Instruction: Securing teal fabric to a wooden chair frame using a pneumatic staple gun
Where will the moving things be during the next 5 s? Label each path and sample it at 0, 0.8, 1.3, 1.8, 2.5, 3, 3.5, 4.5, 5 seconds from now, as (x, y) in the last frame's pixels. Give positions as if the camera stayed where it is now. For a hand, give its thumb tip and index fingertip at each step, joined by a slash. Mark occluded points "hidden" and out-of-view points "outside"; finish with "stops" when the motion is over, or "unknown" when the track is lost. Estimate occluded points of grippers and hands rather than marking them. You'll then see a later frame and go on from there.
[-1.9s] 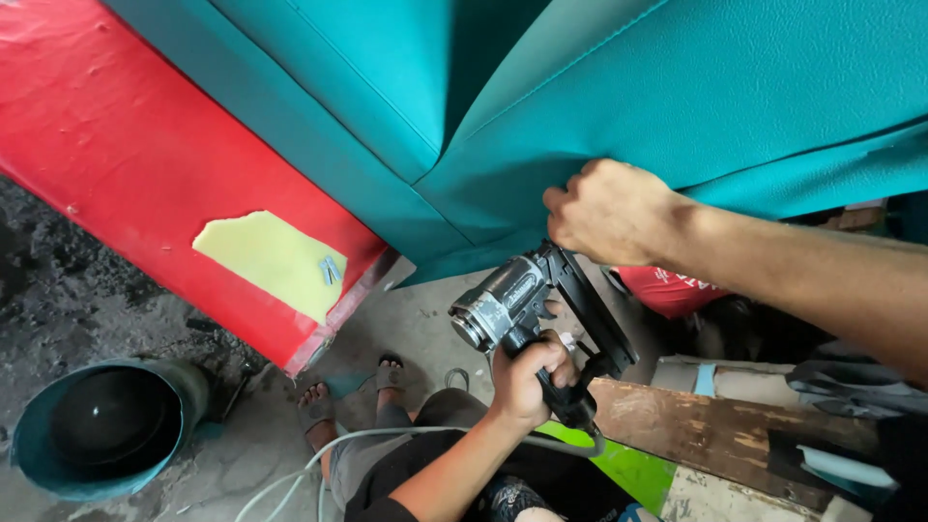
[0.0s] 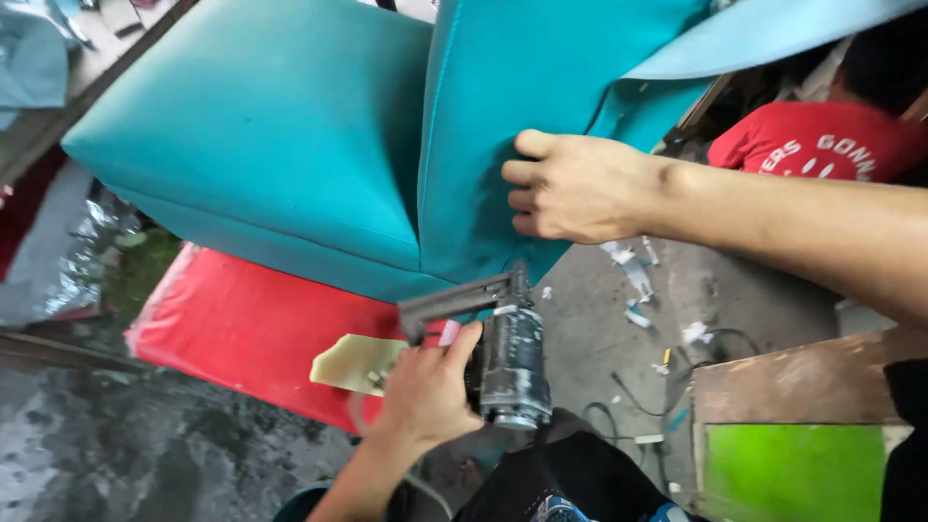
pneumatic staple gun: (490, 345) (480, 279) (474, 276) (482, 260) (483, 260) (481, 238) (491, 230) (506, 208) (486, 323)
left hand: (494, 398)/(483, 324) (448, 308)/(485, 258) (444, 307)/(471, 260) (457, 295)/(481, 246) (456, 302)/(486, 235) (458, 287)/(475, 220) (457, 268)/(493, 207) (474, 253)/(490, 205) (474, 381)/(476, 298)
right hand: (530, 219)/(549, 214) (516, 206)/(532, 199) (530, 187)/(539, 181) (524, 180)/(538, 173) (542, 144)/(567, 131) (559, 123)/(570, 118) (554, 97)/(594, 91) (667, 24)/(639, 13) (625, 138)/(605, 48)

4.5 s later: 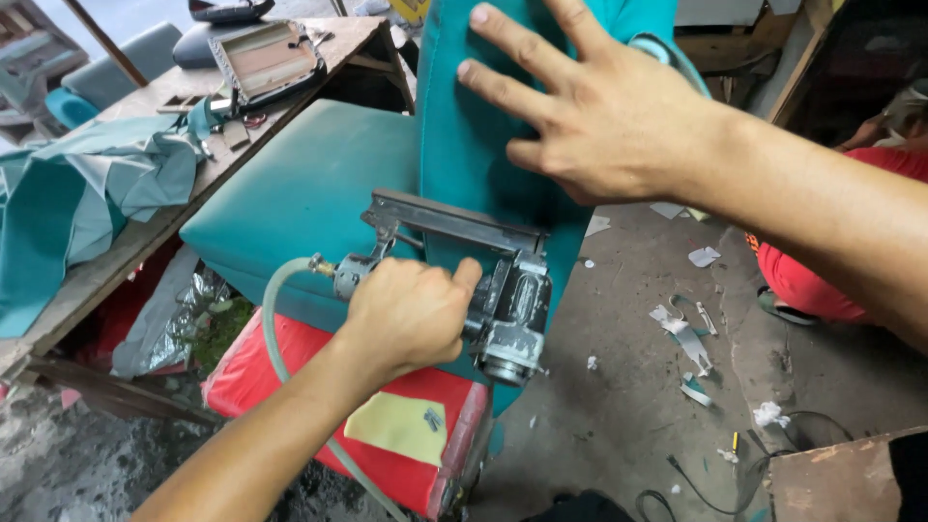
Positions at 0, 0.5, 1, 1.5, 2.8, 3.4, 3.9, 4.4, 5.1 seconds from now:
pneumatic staple gun: (467, 284) (461, 383) (498, 474) (539, 404) (560, 377) (560, 374) (545, 413) (547, 394) (552, 384)
left hand: (440, 321)/(453, 282) (449, 437)/(451, 360) (520, 502)/(512, 497) (554, 427)/(551, 386) (577, 393)/(575, 366) (578, 389)/(575, 360) (554, 427)/(549, 393) (564, 412)/(561, 375) (567, 400)/(566, 374)
right hand: (549, 151)/(528, 145) (553, 227)/(514, 167) (522, 301)/(513, 279) (590, 285)/(661, 231) (576, 289)/(657, 217) (565, 289)/(587, 223) (562, 308)/(584, 252) (575, 301)/(641, 242) (569, 309)/(579, 292)

